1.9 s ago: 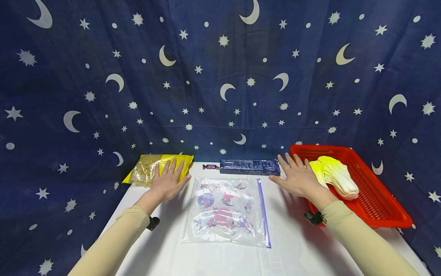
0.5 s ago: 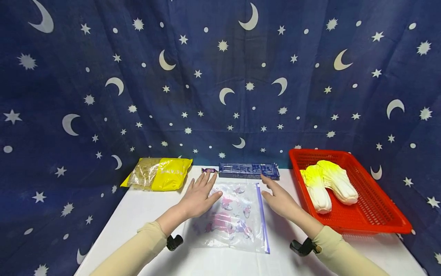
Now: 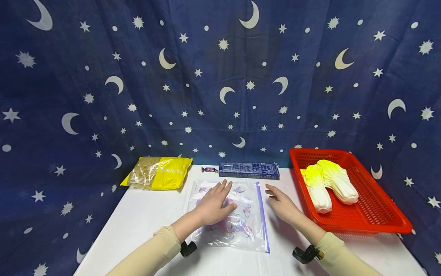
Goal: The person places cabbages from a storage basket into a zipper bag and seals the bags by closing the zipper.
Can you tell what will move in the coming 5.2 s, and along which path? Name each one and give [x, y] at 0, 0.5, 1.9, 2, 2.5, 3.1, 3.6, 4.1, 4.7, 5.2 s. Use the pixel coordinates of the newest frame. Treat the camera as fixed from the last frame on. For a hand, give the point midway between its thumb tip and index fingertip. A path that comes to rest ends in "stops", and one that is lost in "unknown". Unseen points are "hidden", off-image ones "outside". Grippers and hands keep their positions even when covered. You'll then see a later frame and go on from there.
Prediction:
clear printed zipper bag with purple seal: [227, 216] [227, 216] [225, 215] [225, 215] [223, 213] [222, 213] [221, 212] [220, 212] [221, 208] [222, 206]
left hand: [235, 194] [251, 207] [261, 214] [260, 213] [254, 208] [252, 208] [252, 210] [250, 210] [247, 207] [243, 201]
right hand: [269, 193] [274, 205] [282, 213] [281, 213] [271, 206] [263, 209] [262, 209] [261, 205] [260, 202] [259, 200]

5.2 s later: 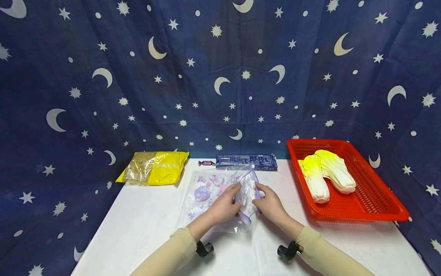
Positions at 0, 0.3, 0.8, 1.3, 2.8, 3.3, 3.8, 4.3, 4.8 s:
left hand: [241, 194] [235, 192] [226, 185] [229, 187] [235, 189] stops
right hand: [257, 193] [259, 193] [261, 191] [259, 190] [262, 193] [302, 160] [323, 155] [325, 165] [319, 176]

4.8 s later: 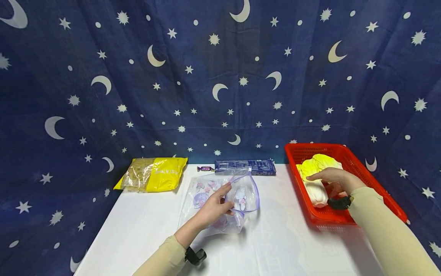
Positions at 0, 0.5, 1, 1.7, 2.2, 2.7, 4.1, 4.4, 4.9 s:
yellow and white napa cabbage: [313, 183] [313, 183] [313, 184] [318, 174] [321, 159] [303, 157] [265, 193] [264, 199] [264, 203]
right hand: [318, 179] [315, 188] [317, 188] [326, 174] [326, 158] [310, 158] [271, 195] [269, 200] [267, 204]

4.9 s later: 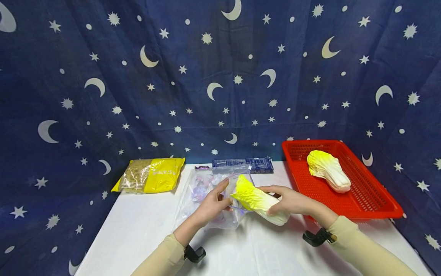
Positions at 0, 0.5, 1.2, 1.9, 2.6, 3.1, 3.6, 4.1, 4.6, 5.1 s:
yellow and white napa cabbage: [260, 201] [260, 203] [258, 198] [255, 195] [249, 191] [247, 192] [245, 194] [243, 194] [241, 194] [240, 194]
left hand: [233, 191] [234, 190] [239, 196] stops
right hand: [264, 202] [262, 204] [258, 194] [258, 189] [253, 186] [252, 189] [252, 193] [249, 194] stops

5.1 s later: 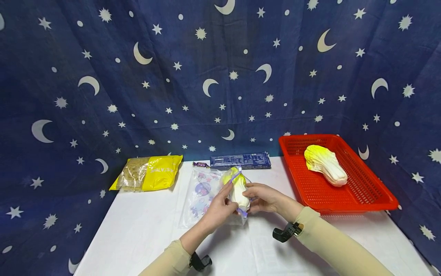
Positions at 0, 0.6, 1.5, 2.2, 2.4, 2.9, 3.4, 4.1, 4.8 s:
clear printed zipper bag with purple seal: [210, 195] [211, 195] [213, 194] [217, 195] [217, 195] [214, 193] [212, 189] [215, 183] [216, 182]
yellow and white napa cabbage: [237, 190] [235, 189] [233, 188] [228, 189] [226, 187] [222, 184] [218, 177] [218, 173] [216, 173]
left hand: [237, 195] [236, 194] [231, 189] [220, 187] [217, 186] [211, 179] [206, 168] [204, 159] [204, 152]
right hand: [245, 192] [242, 192] [246, 201] [245, 188] [243, 184] [238, 175] [234, 166] [236, 157] [236, 152]

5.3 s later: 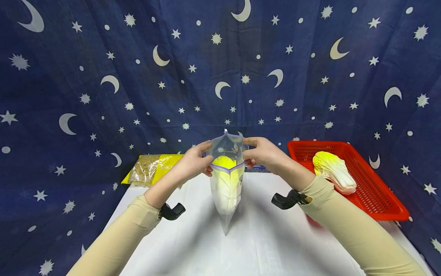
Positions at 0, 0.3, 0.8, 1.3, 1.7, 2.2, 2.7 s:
clear printed zipper bag with purple seal: [227, 179] [227, 179] [224, 179] [211, 179] [213, 185] [222, 189] [227, 190]
yellow and white napa cabbage: [226, 184] [224, 191] [223, 192] [199, 194] [198, 200] [204, 204] [205, 199]
left hand: [214, 151] [213, 150] [209, 151] [204, 150] [212, 158] [224, 164] [229, 171]
right hand: [245, 149] [245, 149] [243, 150] [236, 160] [240, 167] [251, 174] [257, 178]

